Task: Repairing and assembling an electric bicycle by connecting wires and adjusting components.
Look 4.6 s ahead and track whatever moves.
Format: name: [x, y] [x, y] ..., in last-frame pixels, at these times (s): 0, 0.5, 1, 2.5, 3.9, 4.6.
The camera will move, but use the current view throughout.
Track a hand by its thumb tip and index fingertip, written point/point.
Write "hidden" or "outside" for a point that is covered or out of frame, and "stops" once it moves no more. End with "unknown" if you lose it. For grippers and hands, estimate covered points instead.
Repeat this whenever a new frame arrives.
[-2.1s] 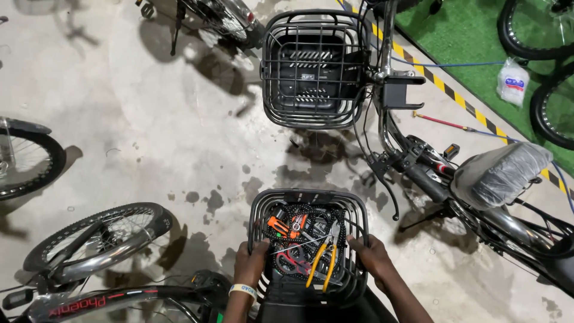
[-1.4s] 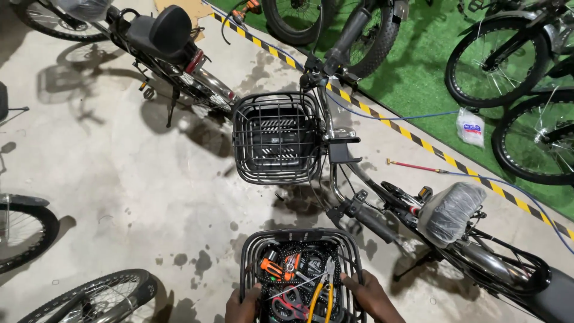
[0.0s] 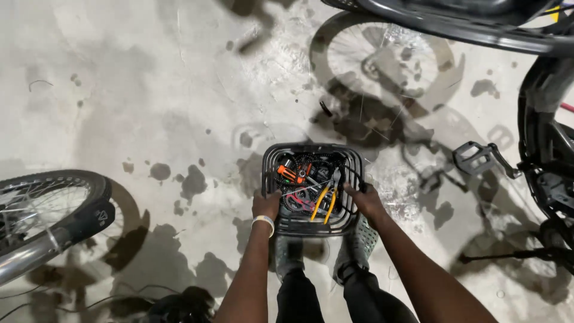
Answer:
electric bicycle with front basket and plastic-wrapped saddle: [549, 153] [549, 153] [549, 153] hidden hidden outside
left hand: [281, 191]/[267, 192] [298, 192]/[288, 182] unknown
right hand: [341, 180]/[355, 183] [365, 193]/[365, 181] unknown

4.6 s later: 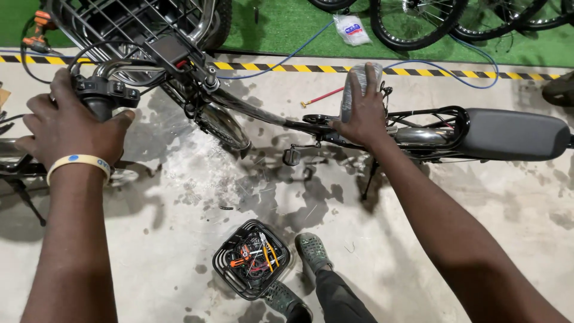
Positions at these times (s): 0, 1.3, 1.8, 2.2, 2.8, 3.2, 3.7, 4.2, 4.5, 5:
electric bicycle with front basket and plastic-wrapped saddle: [309, 128] [326, 128] [311, 134] [307, 135] [300, 147] [298, 161] [326, 135] stops
left hand: [133, 115]/[65, 77] [133, 128]/[64, 93] [130, 129]/[63, 97] [151, 145]/[79, 123] [221, 169]/[147, 180] [226, 221]/[178, 199] [227, 297]/[217, 290] [228, 289]/[224, 287] [226, 292]/[224, 290] [234, 287]/[239, 284]
right hand: [330, 124]/[351, 71] [331, 141]/[339, 77] [328, 143]/[336, 79] [331, 145]/[338, 81] [328, 150]/[337, 85] [311, 136]/[328, 98] [245, 264]/[251, 255] [241, 271]/[244, 268] [248, 278]/[243, 267] [246, 302]/[240, 295]

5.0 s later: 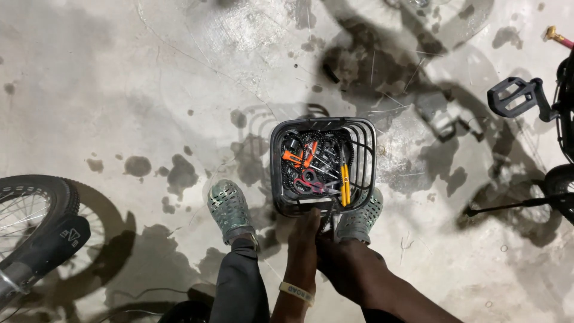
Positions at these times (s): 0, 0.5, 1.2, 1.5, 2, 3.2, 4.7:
black spiral cable wrap: [327, 218] [305, 182] [292, 178] [291, 178] hidden [350, 195] [308, 192]
left hand: [314, 212]/[316, 208] [302, 200]/[298, 197] [303, 222]/[302, 214] [300, 266]/[301, 256] unknown
right hand: [323, 253]/[317, 232] [305, 236]/[292, 208] [314, 160]/[317, 162] [311, 164]/[319, 165] [312, 168]/[317, 169] [402, 174]/[402, 180] [319, 186]/[336, 187]

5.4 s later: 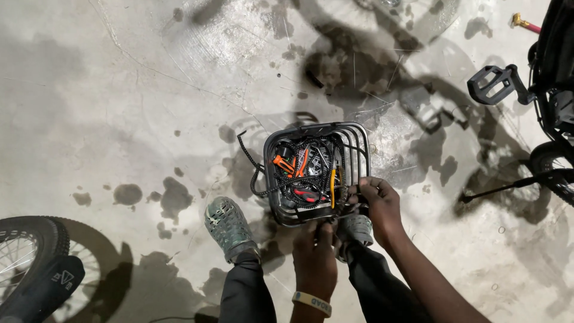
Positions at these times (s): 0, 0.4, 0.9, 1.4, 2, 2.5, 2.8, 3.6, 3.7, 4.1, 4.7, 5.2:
black spiral cable wrap: [341, 206] [306, 204] [312, 195] [306, 198] [329, 180] [346, 194] [338, 197] [318, 197] [314, 190] [308, 194] [287, 187] [323, 204]
left hand: [326, 226]/[331, 235] [308, 217]/[311, 209] [317, 217]/[319, 209] [311, 216]/[310, 208] [318, 217]/[321, 210] [344, 219]/[326, 197] [340, 218]/[328, 204] [321, 217]/[318, 211] [322, 215]/[316, 206] [314, 215]/[310, 210] [263, 169]/[254, 175] [283, 182]/[278, 172]
right hand: [359, 183]/[356, 186] [314, 183]/[313, 175] [319, 180]/[314, 175] [319, 175]/[321, 172] [360, 158]/[356, 160] [380, 162]/[372, 163] [350, 173]/[350, 182] [340, 163]/[335, 150] [335, 176]/[328, 164] [336, 166]/[331, 156] [321, 166]/[329, 164] [355, 215]/[357, 225]

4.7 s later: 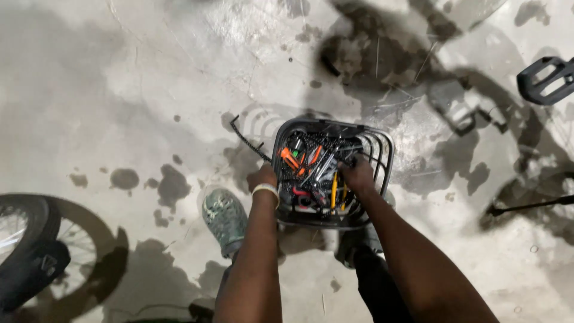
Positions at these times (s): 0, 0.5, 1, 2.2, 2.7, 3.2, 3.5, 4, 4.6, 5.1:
black spiral cable wrap: [291, 184] [327, 211] [336, 202] [339, 204] [375, 213] hidden hidden hidden hidden hidden
left hand: [267, 163]/[257, 168] [282, 181]/[278, 169] [323, 207]/[318, 200] [320, 196]/[315, 191] [319, 195]/[362, 214] unknown
right hand: [331, 164]/[340, 162] [364, 227]/[365, 239] [354, 235]/[349, 213] [361, 174]/[357, 183] [412, 203]/[411, 215] unknown

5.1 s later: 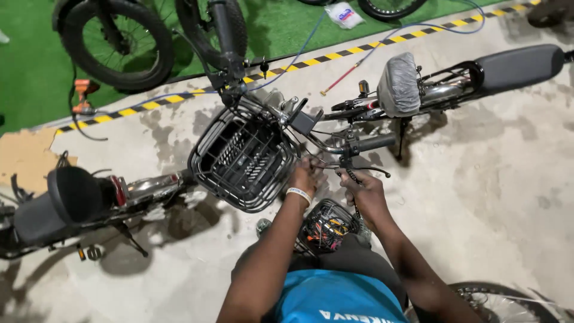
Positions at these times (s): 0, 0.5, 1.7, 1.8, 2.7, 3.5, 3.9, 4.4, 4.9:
black spiral cable wrap: [353, 179] [324, 214] [313, 183] [316, 182] [319, 182] [320, 177] [328, 174] [328, 175] [322, 177]
left hand: [308, 161]/[313, 162] [301, 172]/[299, 167] [321, 163]/[320, 166] [321, 163]/[319, 166] [323, 161]/[327, 162] [322, 159]/[319, 161] [322, 160]/[318, 163] [324, 158]/[319, 162] [325, 157]/[319, 161]
right hand: [344, 178]/[342, 177] [321, 201]/[327, 197] [326, 178]/[324, 179] [328, 176]/[326, 177] [329, 169]/[330, 175] [325, 168]/[325, 175] [325, 168]/[328, 166] [326, 169]/[334, 174] [319, 169]/[321, 165]

